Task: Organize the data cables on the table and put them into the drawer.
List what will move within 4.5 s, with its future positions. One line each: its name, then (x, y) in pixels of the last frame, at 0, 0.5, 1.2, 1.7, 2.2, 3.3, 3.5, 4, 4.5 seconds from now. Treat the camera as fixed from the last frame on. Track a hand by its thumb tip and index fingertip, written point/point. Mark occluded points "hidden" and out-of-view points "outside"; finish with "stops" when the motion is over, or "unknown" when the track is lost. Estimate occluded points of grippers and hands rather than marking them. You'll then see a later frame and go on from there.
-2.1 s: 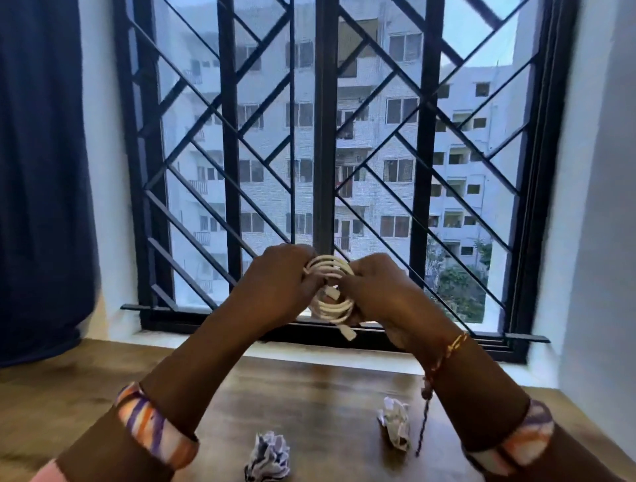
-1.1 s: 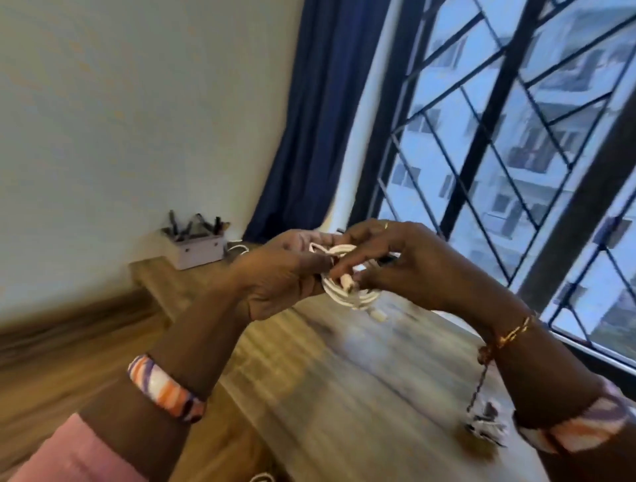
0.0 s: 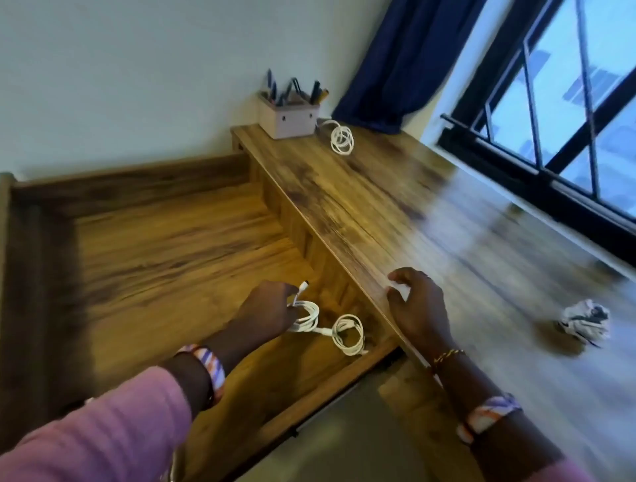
white data cable: (305, 315) (325, 307) (323, 308) (323, 308) (323, 308) (323, 308) (323, 308) hidden hidden
white data cable: (341, 138) (341, 138) (341, 138) (341, 138) (380, 209) outside outside hidden outside
left hand: (298, 304)/(300, 286) (316, 289)/(308, 288) (358, 217)/(345, 208) (357, 160)/(351, 157) (371, 243)/(375, 241) (449, 82)/(450, 70) (591, 178)/outside unknown
right hand: (391, 292)/(389, 278) (408, 315)/(407, 300) (381, 229)/(374, 222) (384, 192)/(390, 173) (396, 238)/(386, 204) outside unknown

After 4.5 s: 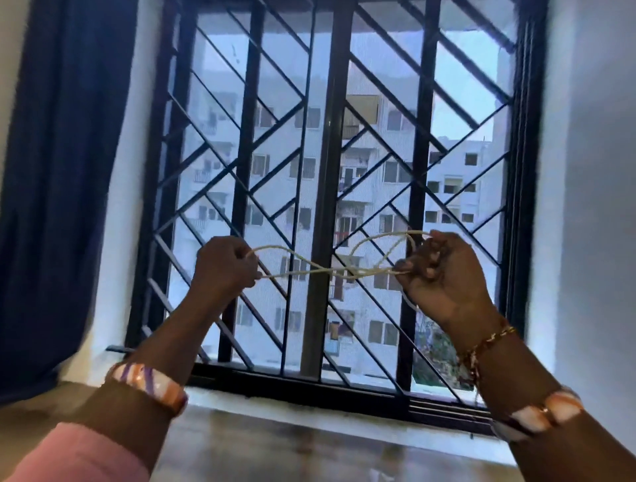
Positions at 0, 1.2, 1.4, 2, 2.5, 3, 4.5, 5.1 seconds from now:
white data cable: (350, 264) (404, 340) (423, 361) (362, 369) (341, 413) (328, 387) (388, 421) (306, 385)
left hand: (252, 259)/(259, 265) (447, 365)/(421, 348) (477, 391)/(450, 394) (370, 388)/(394, 381) (337, 412)/(314, 432) (79, 456)/outside unknown
right hand: (420, 231)/(440, 251) (452, 252)/(472, 268) (449, 263)/(471, 281) (438, 345)/(424, 350) (423, 375)/(414, 382) (433, 375)/(429, 372) (578, 406)/(545, 340) outside/(627, 465)

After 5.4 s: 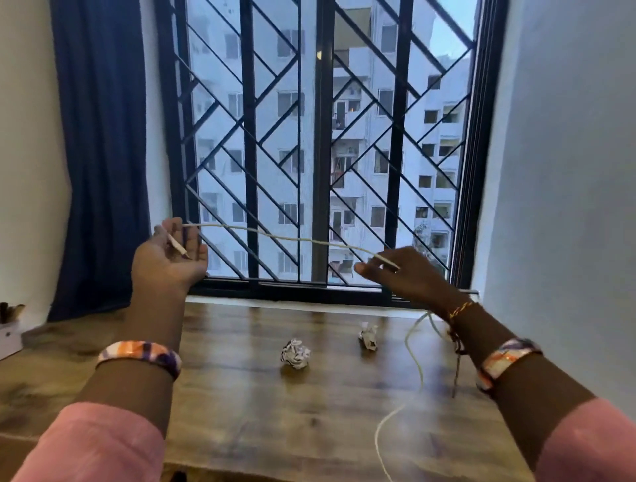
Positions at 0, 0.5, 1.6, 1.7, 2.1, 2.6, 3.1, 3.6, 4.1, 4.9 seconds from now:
white data cable: (303, 241) (317, 242) (267, 177) (258, 173) (336, 200) (300, 199) (361, 233) (336, 210) (302, 209) (174, 263)
left hand: (168, 226)/(178, 215) (238, 187)/(243, 175) (244, 168)/(245, 170) (230, 158)/(232, 150) (331, 200)/(336, 214) (238, 158)/(244, 149) (399, 202)/(386, 227) (325, 189)/(319, 199) (288, 187)/(309, 192) (154, 224)/(169, 240)
right hand: (354, 261)/(368, 284) (364, 226)/(375, 253) (321, 191)/(324, 201) (311, 198)/(317, 212) (349, 170)/(347, 180) (344, 218)/(341, 225) (373, 208)/(365, 215) (388, 219)/(383, 226) (336, 248)/(330, 233) (222, 320)/(225, 316)

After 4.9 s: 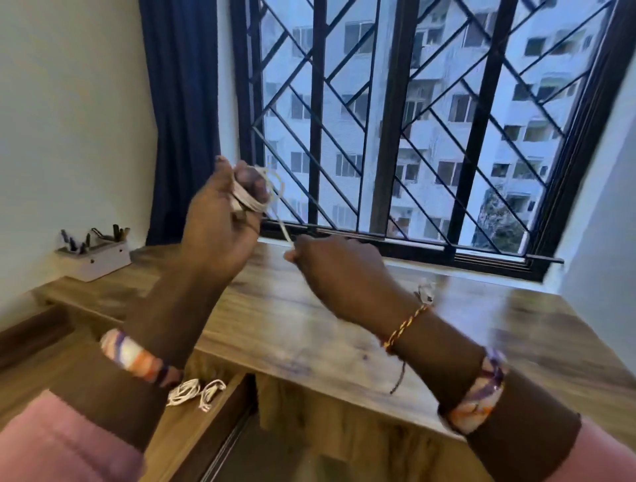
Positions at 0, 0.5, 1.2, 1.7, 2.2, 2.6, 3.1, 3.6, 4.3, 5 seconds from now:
white data cable: (254, 192) (278, 264) (233, 173) (214, 175) (129, 198) (40, 235) outside outside (92, 311) (182, 304)
left hand: (238, 153)/(253, 168) (290, 212)/(285, 260) (235, 162)/(235, 153) (202, 168)/(201, 163) (125, 188)/(139, 196) (28, 216)/(29, 234) outside/(12, 280) outside (92, 291)/(111, 305) (179, 282)/(195, 293)
right hand: (295, 251)/(296, 249) (270, 224)/(271, 221) (226, 141)/(229, 145) (209, 157)/(204, 174) (130, 191)/(128, 203) (56, 228)/(54, 242) outside outside (100, 309)/(84, 309) (185, 286)/(181, 279)

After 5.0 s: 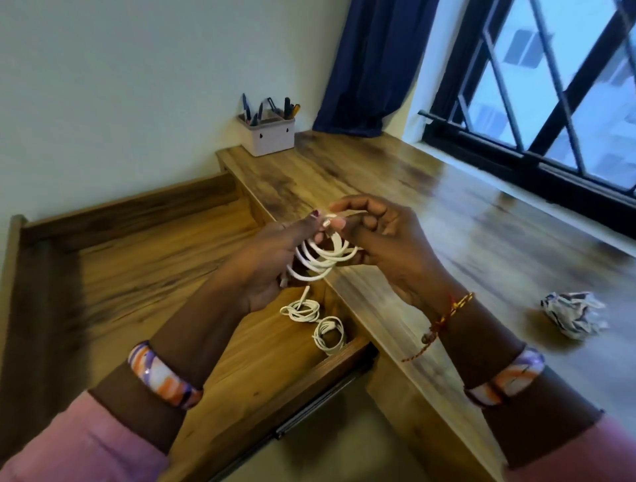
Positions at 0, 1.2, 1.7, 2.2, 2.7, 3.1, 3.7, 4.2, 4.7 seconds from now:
white data cable: (321, 251) (271, 265) (286, 283) (276, 285) (276, 285) (276, 285) (276, 285) hidden hidden
wooden drawer: (164, 303) (164, 303) (164, 303) (164, 303) (164, 303) (166, 330) (173, 315) (221, 272) (257, 246)
left hand: (326, 213)/(343, 236) (264, 259)/(269, 263) (278, 271)/(273, 269) (143, 308)/(144, 309) (10, 460)/outside (9, 461)/outside (113, 418)/(133, 382) (239, 347)/(249, 312) (308, 336)/(340, 263)
right hand: (333, 222)/(330, 210) (304, 235)/(305, 232) (319, 248)/(319, 245) (243, 308)/(242, 310) outside outside outside (205, 444)/(227, 389) (316, 360)/(363, 290)

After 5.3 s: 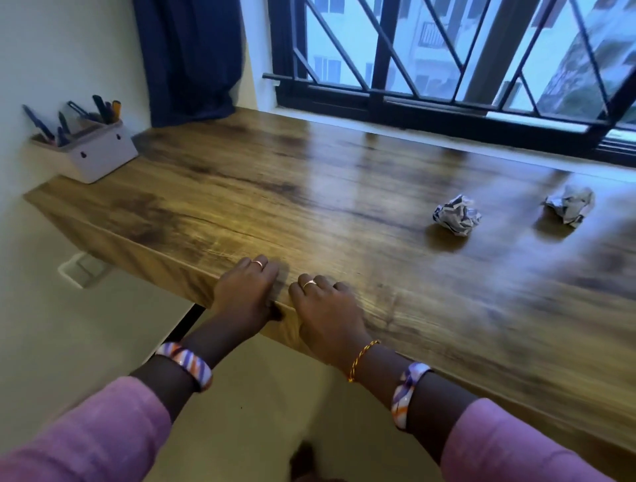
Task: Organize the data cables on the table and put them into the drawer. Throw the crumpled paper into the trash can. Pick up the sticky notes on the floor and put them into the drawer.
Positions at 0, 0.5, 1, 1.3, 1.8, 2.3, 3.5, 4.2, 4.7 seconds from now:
wooden drawer: (169, 273) hidden hidden hidden (139, 258) (139, 258) (139, 258) hidden hidden
crumpled paper ball: (456, 216) (456, 216) (463, 231) (462, 235) (380, 282) (88, 383) (43, 471) (43, 471) hidden
crumpled paper ball: (569, 204) (569, 204) (531, 218) (511, 225) (413, 282) (212, 327) (79, 449) (79, 449) hidden
left hand: (278, 326)/(270, 279) (423, 232)/(418, 180) (480, 223)/(475, 221) (475, 227)/(474, 218) (394, 286)/(392, 270) (53, 370)/(44, 385) outside outside outside
right hand: (311, 340)/(302, 312) (440, 223)/(431, 228) (543, 206)/(536, 199) (517, 222)/(504, 210) (415, 278)/(395, 270) (167, 367)/(142, 341) outside outside outside

